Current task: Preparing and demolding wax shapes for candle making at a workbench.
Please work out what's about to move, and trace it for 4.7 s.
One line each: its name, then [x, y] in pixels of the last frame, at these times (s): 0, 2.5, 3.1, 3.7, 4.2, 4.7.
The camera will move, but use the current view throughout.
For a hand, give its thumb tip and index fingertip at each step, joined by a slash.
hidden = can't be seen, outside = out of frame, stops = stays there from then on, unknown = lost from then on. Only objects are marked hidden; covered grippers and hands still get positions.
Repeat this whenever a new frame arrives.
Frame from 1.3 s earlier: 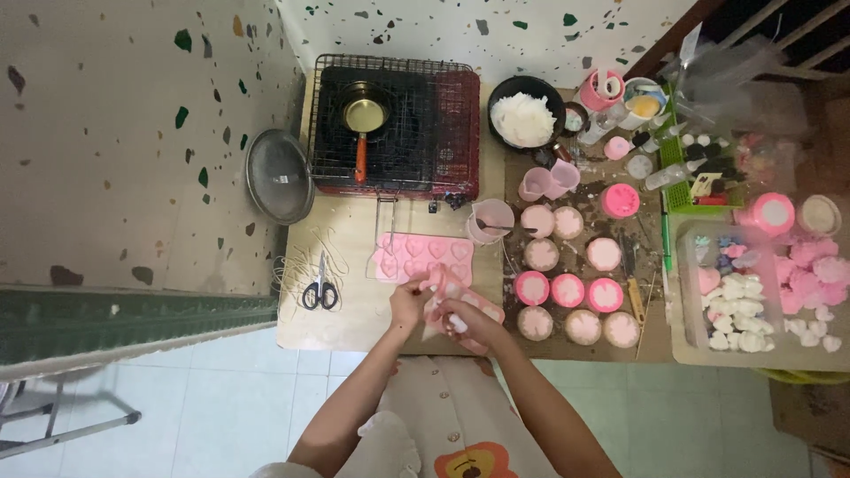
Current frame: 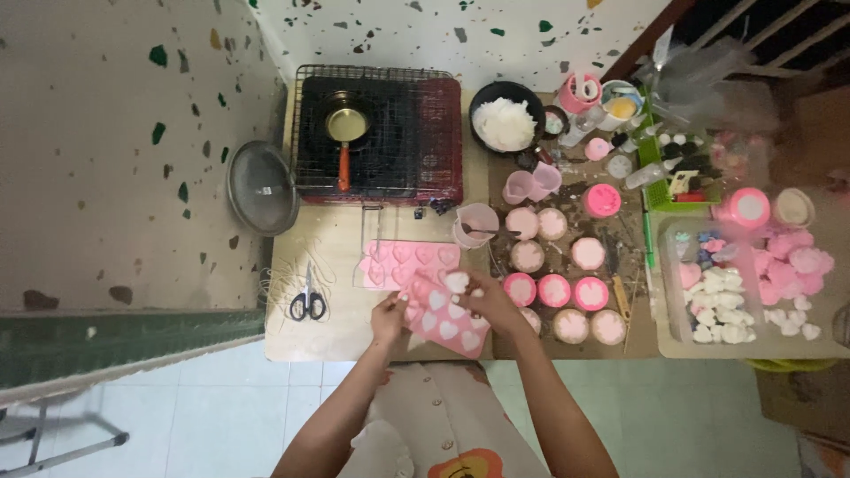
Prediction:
pink silicone heart mold with white wax: [445, 316] [452, 305] [452, 305] [452, 305] [452, 305] [426, 319]
white wax heart: [457, 281] outside [809, 309] stops
right hand: [454, 300]/[452, 282] [789, 314]/[790, 304] [826, 345]/[827, 346] [705, 301]/[711, 291] [543, 329]/[535, 327] [427, 321]/[430, 332]

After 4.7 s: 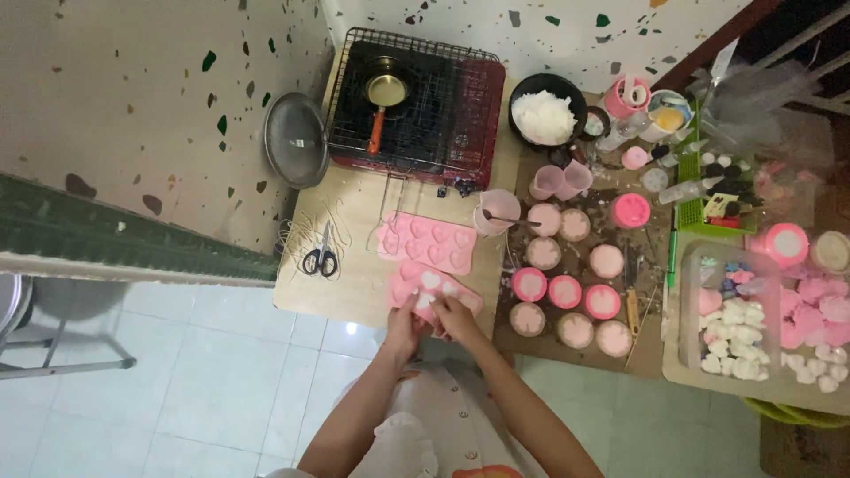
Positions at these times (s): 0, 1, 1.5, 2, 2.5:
white wax heart: [425, 299] [446, 302] [448, 307] [456, 307] [469, 286]
left hand: [412, 293]/[416, 301] [418, 281]/[418, 285] [421, 292]/[427, 286] [413, 290]/[416, 287] [407, 280]/[406, 277]
right hand: [432, 301]/[433, 313] [449, 303]/[439, 301] [437, 274]/[439, 298] [440, 285]/[440, 303] [480, 279]/[455, 283]

